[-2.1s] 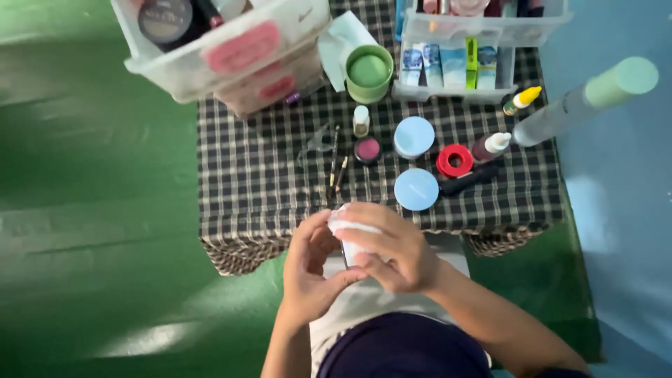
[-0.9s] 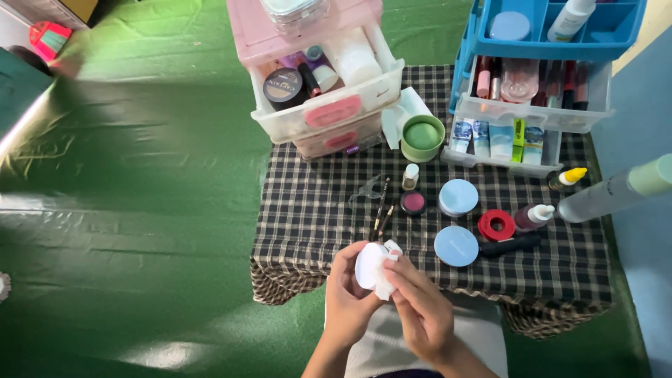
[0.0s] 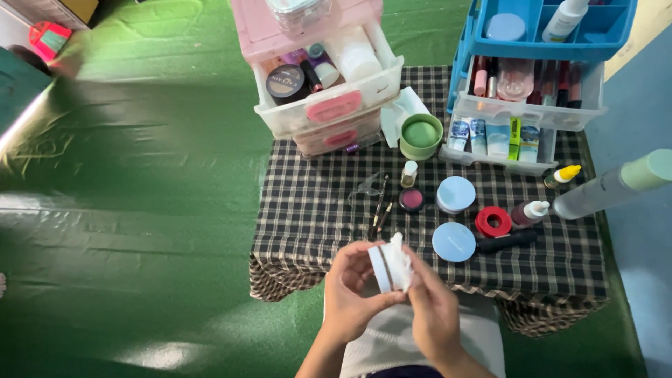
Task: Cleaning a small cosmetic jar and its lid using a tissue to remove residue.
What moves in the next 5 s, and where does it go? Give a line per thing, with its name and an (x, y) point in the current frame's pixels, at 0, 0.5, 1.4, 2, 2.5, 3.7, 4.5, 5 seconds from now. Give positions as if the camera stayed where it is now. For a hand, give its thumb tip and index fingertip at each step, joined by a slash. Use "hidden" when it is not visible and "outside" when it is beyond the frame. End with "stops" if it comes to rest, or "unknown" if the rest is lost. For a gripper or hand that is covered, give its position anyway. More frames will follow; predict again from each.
small cosmetic jar with white lid: (383, 269) (386, 285) (379, 268) (383, 263) (376, 269) (379, 277) (371, 267) (371, 259)
crumpled white tissue: (399, 262) (384, 268) (388, 259) (402, 262) (397, 263) (389, 267) (389, 267) (382, 273)
left hand: (405, 299)/(378, 248) (408, 305)/(391, 257) (396, 279)/(374, 240) (394, 281)/(368, 240) (393, 285)/(381, 244) (390, 294)/(378, 242) (384, 295)/(370, 248) (385, 275)/(356, 243)
right hand: (413, 278)/(407, 252) (403, 285)/(387, 268) (400, 293)/(394, 265) (406, 270)/(390, 253) (409, 289)/(399, 268) (406, 282)/(390, 268) (398, 292)/(389, 276) (394, 293)/(382, 281)

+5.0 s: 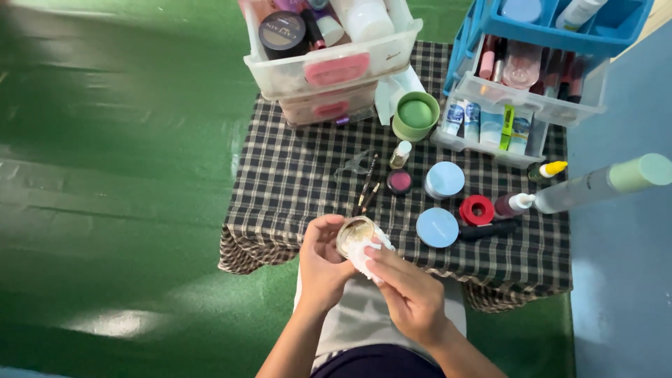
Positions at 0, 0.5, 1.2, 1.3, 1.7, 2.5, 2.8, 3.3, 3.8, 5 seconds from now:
small cosmetic jar with white lid: (356, 238) (367, 246) (374, 255) (373, 252) (378, 252) (367, 257) (359, 251) (361, 261) (365, 257) (355, 260)
crumpled white tissue: (369, 254) (389, 240) (384, 248) (384, 248) (413, 260) (387, 241) (372, 261) (372, 254) (361, 249) (372, 235)
left hand: (370, 256)/(342, 221) (380, 266)/(363, 230) (373, 270)/(377, 234) (372, 271)/(374, 233) (391, 269)/(369, 224) (348, 242)/(361, 234) (335, 247)/(361, 229) (328, 236)/(363, 235) (342, 231)/(371, 233) (334, 235)/(356, 240)
right hand: (379, 275)/(369, 262) (400, 258)/(395, 232) (370, 266)/(379, 225) (371, 265)/(377, 228) (412, 256)/(405, 245) (411, 253)/(399, 235) (385, 276)/(374, 254) (386, 254)/(380, 240) (381, 276)/(361, 259) (360, 300)/(367, 250)

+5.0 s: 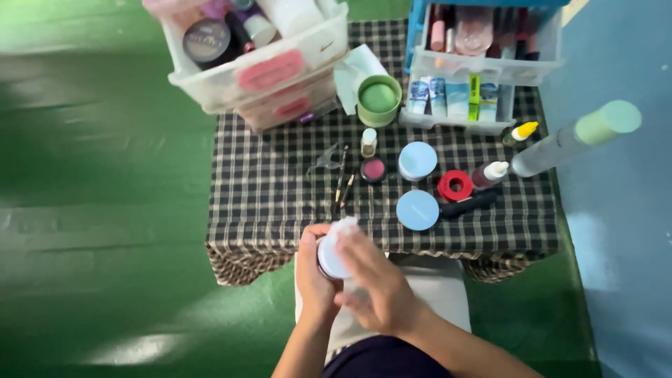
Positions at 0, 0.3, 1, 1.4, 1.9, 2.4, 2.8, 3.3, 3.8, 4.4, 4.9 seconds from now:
small cosmetic jar with white lid: (336, 257) (337, 254) (329, 272) (328, 271) (329, 272) (329, 285) (342, 267) (348, 262) (338, 237) (334, 246) (337, 252)
crumpled white tissue: (344, 232) (349, 222) (328, 250) (329, 240) (331, 239) (350, 267) (359, 258) (353, 245) (357, 230) (335, 240) (342, 233)
left hand: (311, 236)/(334, 237) (310, 233)/(337, 234) (292, 254)/(328, 231) (289, 257)/(329, 231) (280, 254)/(321, 234) (279, 246)/(330, 242) (321, 236)/(341, 242) (341, 248)/(349, 243) (346, 252)/(335, 207) (332, 258)/(343, 214) (348, 267)/(335, 221)
right hand: (341, 299)/(341, 248) (344, 284)/(343, 235) (335, 305)/(323, 270) (336, 284)/(326, 254) (346, 272)/(331, 245) (344, 294)/(337, 273) (349, 271)/(342, 241) (357, 267)/(352, 241) (358, 259)/(344, 246) (348, 265)/(332, 252) (357, 255)/(339, 233)

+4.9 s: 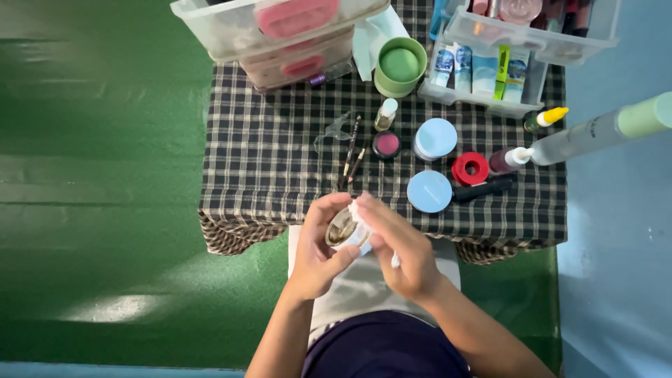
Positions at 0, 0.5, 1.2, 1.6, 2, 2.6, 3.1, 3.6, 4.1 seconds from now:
small cosmetic jar with white lid: (348, 231) (346, 234) (345, 245) (345, 226) (347, 224) (348, 235) (349, 235) (350, 240) (360, 236)
crumpled white tissue: (358, 213) (355, 228) (355, 237) (363, 220) (362, 228) (365, 236) (370, 239) (360, 246) (377, 239)
left hand: (359, 248)/(346, 198) (360, 252)/(336, 190) (344, 251)/(342, 206) (340, 242)/(345, 203) (348, 247)/(347, 204) (358, 257)/(344, 207) (362, 256)/(338, 202) (364, 260)/(345, 200) (371, 265)/(351, 205)
right hand: (373, 238)/(355, 213) (371, 247)/(356, 229) (369, 263)/(352, 238) (369, 245)/(358, 225) (366, 265)/(359, 238) (377, 246)/(370, 215) (383, 256)/(373, 215) (370, 266)/(356, 239) (392, 257)/(385, 237)

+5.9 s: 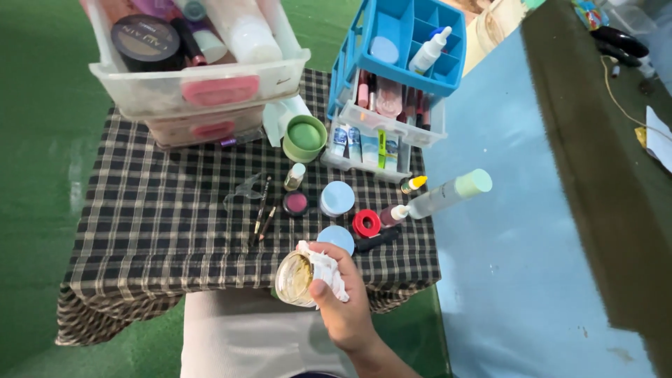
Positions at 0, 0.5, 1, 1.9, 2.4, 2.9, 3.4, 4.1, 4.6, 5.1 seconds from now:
small cosmetic jar with white lid: (299, 279) (298, 281) (306, 274) (256, 281) (282, 290) (265, 295) (249, 288) (260, 291) (280, 289) (287, 287)
crumpled white tissue: (327, 273) (324, 273) (334, 269) (271, 289) (312, 277) (276, 269) (245, 297) (275, 278) (291, 264) (298, 268)
right hand: (316, 283)/(312, 249) (313, 284)/(310, 251) (323, 282)/(324, 247) (295, 301)/(286, 273) (315, 280)/(305, 260) (302, 298)/(280, 271) (286, 332)/(255, 305) (291, 305)/(281, 271) (310, 284)/(291, 268) (289, 294)/(289, 268)

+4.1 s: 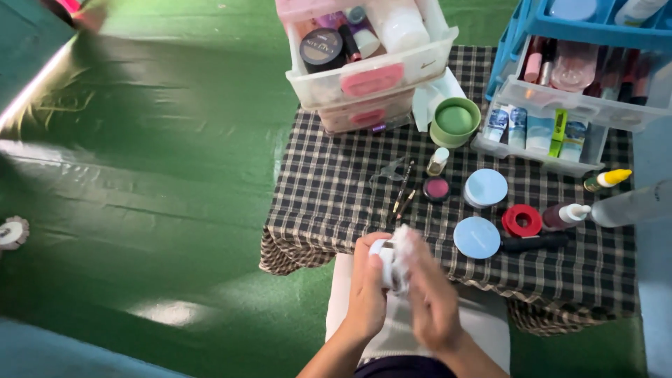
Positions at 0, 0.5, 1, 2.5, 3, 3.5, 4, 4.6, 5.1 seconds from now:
small cosmetic jar with white lid: (386, 264) (405, 266) (412, 267) (405, 209) stops
crumpled white tissue: (401, 255) (418, 246) (425, 251) (388, 207) (397, 202) (406, 198) (404, 199) (404, 203) (412, 204)
left hand: (376, 258)/(390, 241) (426, 295)/(382, 227) (422, 288)/(409, 238) (406, 214)/(405, 190) (414, 209)/(408, 192) (400, 242)/(413, 194) (374, 194)/(403, 197) (385, 197)/(413, 192) (376, 194)/(414, 197)
right hand: (413, 284)/(408, 250) (434, 269)/(417, 249) (413, 273)/(417, 249) (384, 235)/(387, 199) (374, 246)/(390, 200) (380, 244)/(390, 202) (378, 246)/(392, 201) (375, 254)/(386, 209) (387, 245)/(402, 202)

